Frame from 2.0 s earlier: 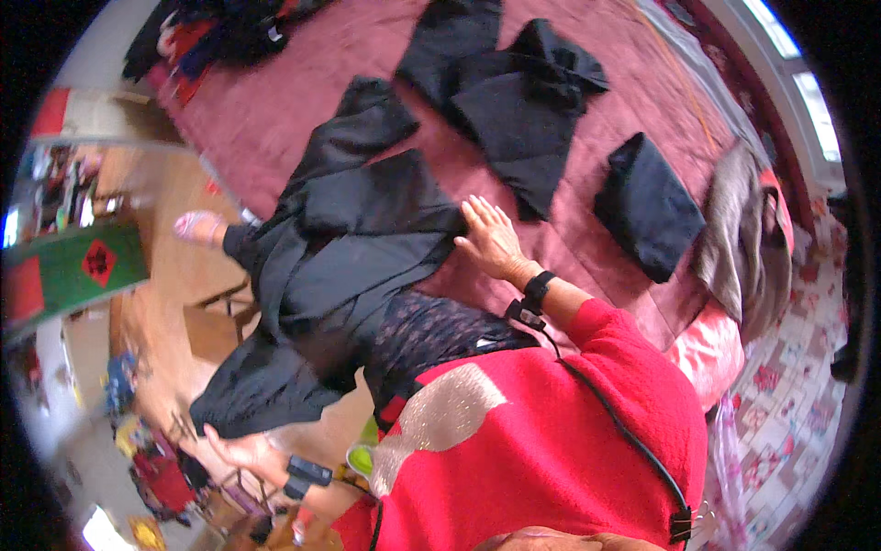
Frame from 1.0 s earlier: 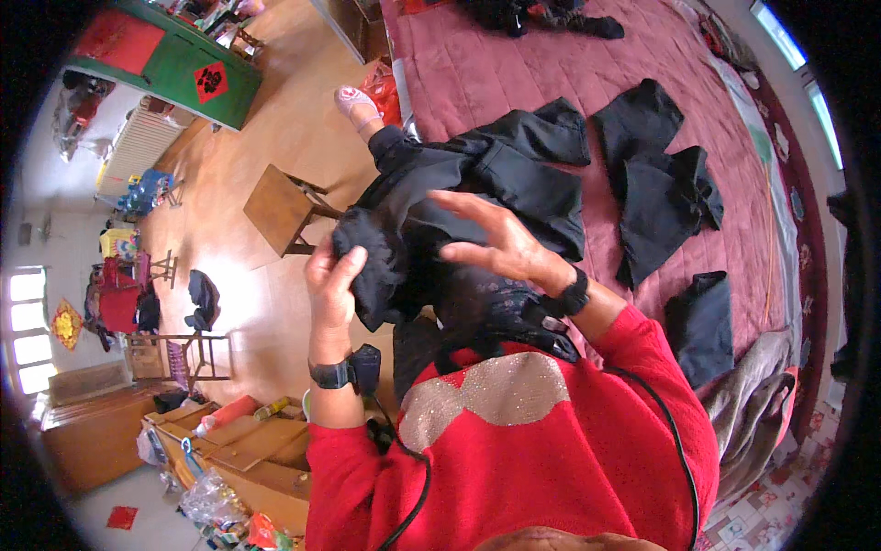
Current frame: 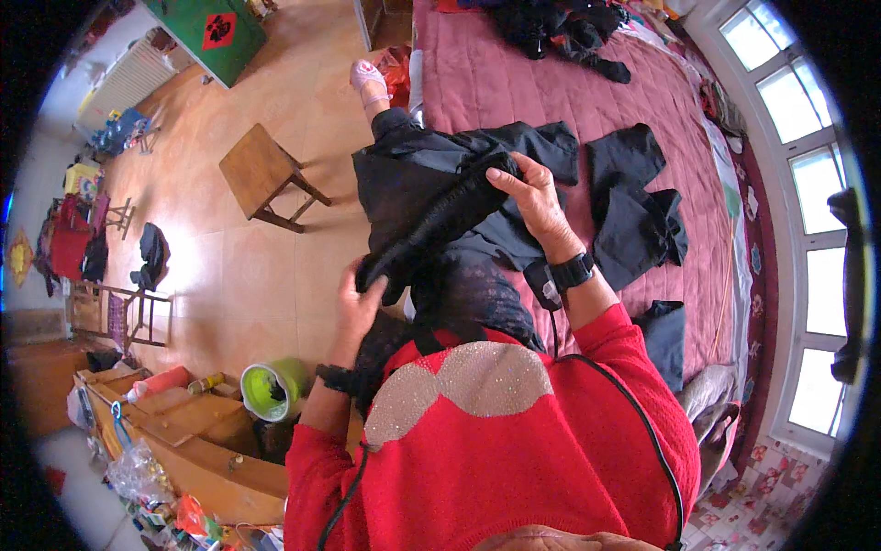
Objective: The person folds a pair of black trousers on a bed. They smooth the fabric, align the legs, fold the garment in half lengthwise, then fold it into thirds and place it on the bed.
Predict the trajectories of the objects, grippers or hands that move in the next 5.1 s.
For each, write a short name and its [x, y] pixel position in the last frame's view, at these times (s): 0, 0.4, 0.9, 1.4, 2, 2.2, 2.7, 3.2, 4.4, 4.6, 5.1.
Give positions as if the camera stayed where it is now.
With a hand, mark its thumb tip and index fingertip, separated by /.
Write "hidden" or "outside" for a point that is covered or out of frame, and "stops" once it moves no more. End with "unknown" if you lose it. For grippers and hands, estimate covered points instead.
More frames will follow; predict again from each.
black trousers: [447, 186] [439, 210] [449, 152] outside [474, 45] [470, 96] [444, 127] [476, 160] [459, 176] [470, 183] [519, 229]
left hand: [384, 278]/[367, 257] [311, 217]/[308, 208] [284, 105]/[282, 83] unknown
right hand: [488, 173]/[492, 171] [511, 154]/[502, 148] [570, 59]/[564, 51] unknown

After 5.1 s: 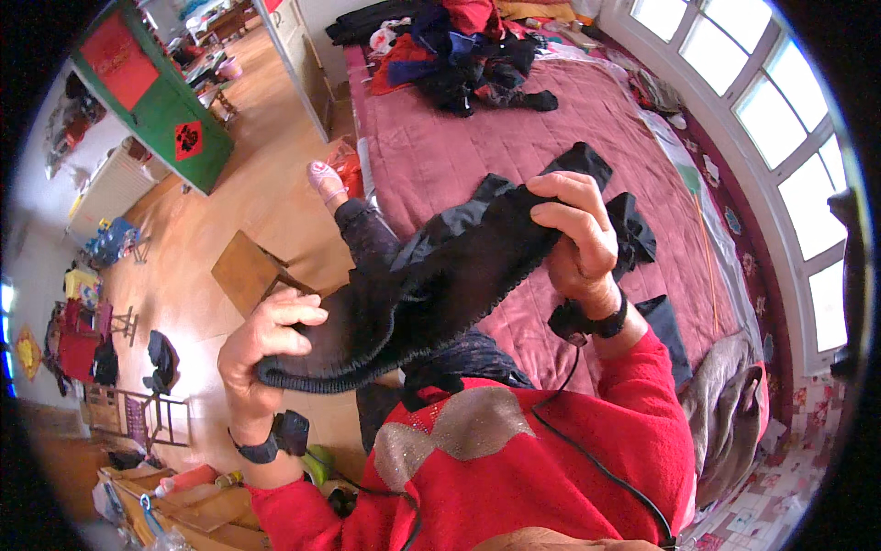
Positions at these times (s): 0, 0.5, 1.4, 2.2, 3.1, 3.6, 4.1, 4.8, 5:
black trousers: [420, 289] [456, 279] [427, 307] [396, 288] [511, 174] [566, 122] [553, 164] [523, 163] [521, 148]
left hand: [298, 360]/[306, 350] [400, 388]/[421, 378] [398, 283]/[395, 255] [357, 227]/[372, 208] [410, 240]/[419, 231] [469, 230]/[470, 209] [490, 328]/[514, 286] [408, 226]/[418, 198] [351, 182]/[369, 159]
right hand: [545, 222]/[536, 207] [515, 203]/[525, 183] [437, 266]/[407, 234] [403, 268]/[367, 217] unknown

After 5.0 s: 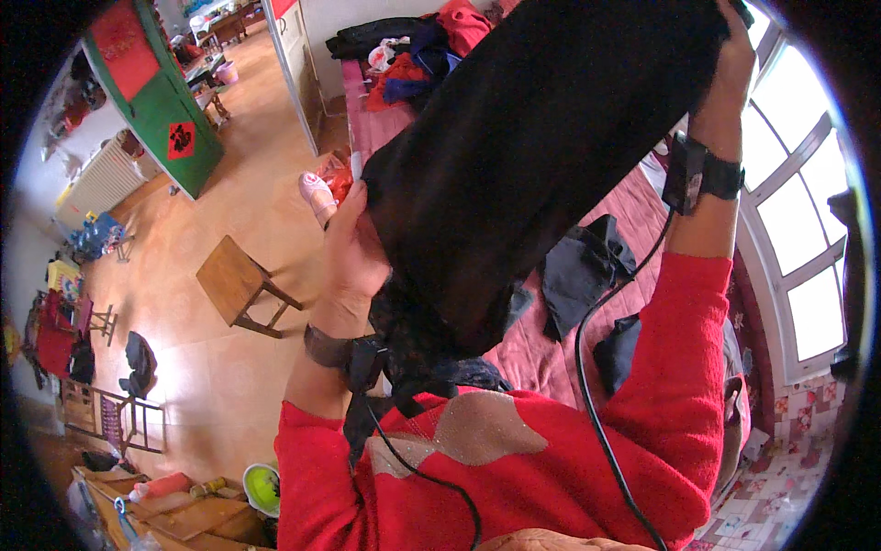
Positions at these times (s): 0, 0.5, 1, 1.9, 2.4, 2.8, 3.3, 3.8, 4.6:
black trousers: [516, 165] [445, 121] [454, 143] [452, 41] [503, 234] [485, 256] [490, 272] [478, 244] [478, 244]
left hand: [360, 185]/[377, 166] [248, 35]/[261, 28] [282, 22]/[292, 18] outside [413, 244]/[414, 242] [426, 305]/[428, 303] [446, 336]/[444, 333] [460, 323]/[454, 317] [463, 273]/[459, 241]
right hand: [719, 11]/outside [753, 58]/[740, 43] [740, 70]/[728, 60] [705, 72]/[716, 61] [611, 328]/[612, 300] [589, 357]/[581, 342] [595, 391]/[590, 387] [489, 288]/[500, 265] [479, 299]/[490, 275]

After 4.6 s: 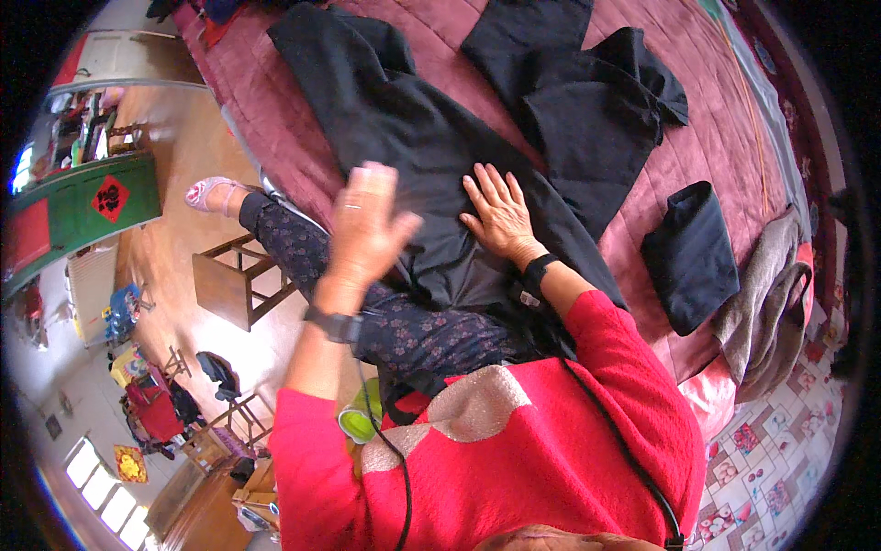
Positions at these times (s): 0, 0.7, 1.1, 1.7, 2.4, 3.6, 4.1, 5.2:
black trousers: [434, 172] [434, 172] [434, 172] [434, 179] [439, 182] [427, 269] [420, 282] [448, 263]
left hand: [415, 219]/[389, 170] [348, 271]/[336, 252] [350, 261]/[342, 251] [349, 257]/[342, 247] [352, 252]/[346, 239] [394, 336]/[385, 320] [346, 354]/[349, 329] [361, 361]/[354, 320]
right hand: [462, 215]/[464, 176] [466, 206]/[469, 171] [386, 90]/[407, 57] [488, 282]/[472, 274] [477, 147]/[494, 155] [370, 351]/[391, 314] [391, 320]/[375, 316] [391, 379]/[370, 369]

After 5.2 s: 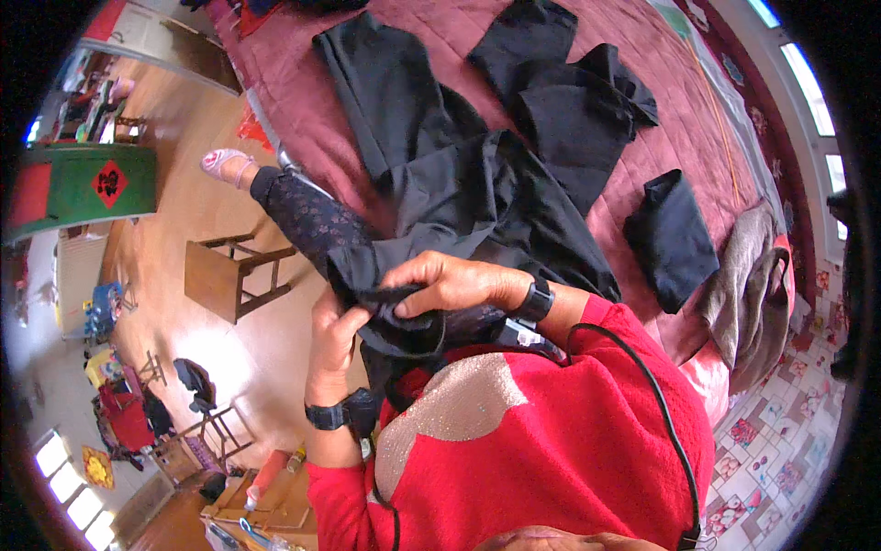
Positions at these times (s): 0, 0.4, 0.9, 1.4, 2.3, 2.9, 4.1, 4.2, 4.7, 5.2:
black trousers: [461, 193] [431, 192] [425, 201] [419, 184] [429, 130] [436, 137] [429, 200] [429, 204] [411, 179] [405, 172]
left hand: [366, 302]/[362, 265] [244, 324]/[259, 297] [234, 352]/[256, 327] [358, 240]/[352, 226] stops
right hand: [397, 316]/[376, 308] [461, 204]/[452, 191] [463, 141]/[467, 125] [403, 91]/[408, 84] [346, 106]/[350, 103] [348, 106]/[353, 104] [359, 156]/[344, 155] [366, 161]/[350, 156] [380, 92]/[400, 98] [372, 77]/[380, 71]

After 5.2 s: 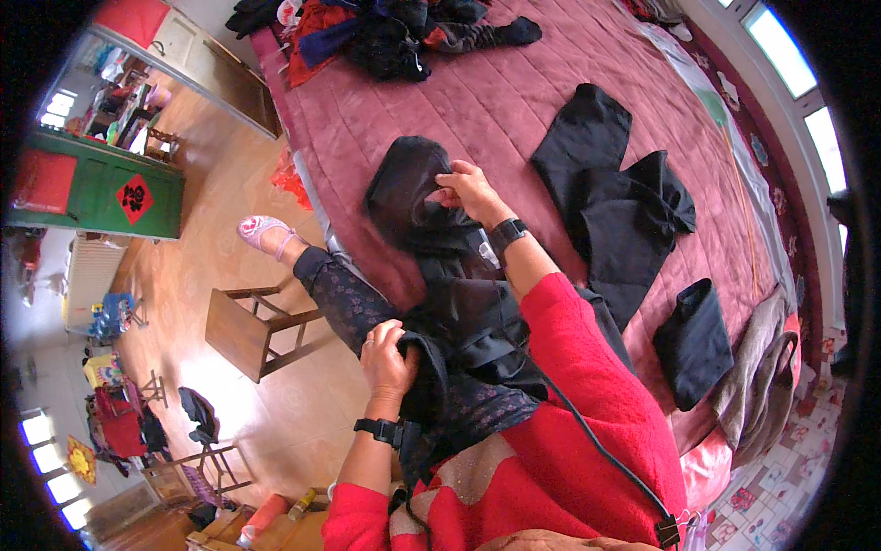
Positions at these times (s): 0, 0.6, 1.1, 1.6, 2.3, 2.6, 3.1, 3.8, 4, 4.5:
black trousers: [461, 282] [478, 320] [455, 341] [444, 362] [442, 366] [454, 354] [465, 338] [462, 340] [462, 356] [488, 373]
left hand: [411, 342]/[402, 329] [408, 337]/[401, 321] [353, 370]/[356, 355] [286, 392]/[308, 366] [339, 416]/[336, 390] [336, 419]/[327, 390] [394, 423]/[372, 401] [372, 402]/[366, 397] [309, 399]/[303, 395] [262, 433]/[258, 428]
right hand: [435, 172]/[440, 163] [453, 232]/[443, 181] [478, 341]/[476, 324] [487, 337]/[486, 319] [483, 337]/[483, 323] [522, 304]/[522, 290] [528, 303]/[527, 290] [523, 306]/[521, 293] [534, 291]/[531, 284] [620, 230]/[621, 213]

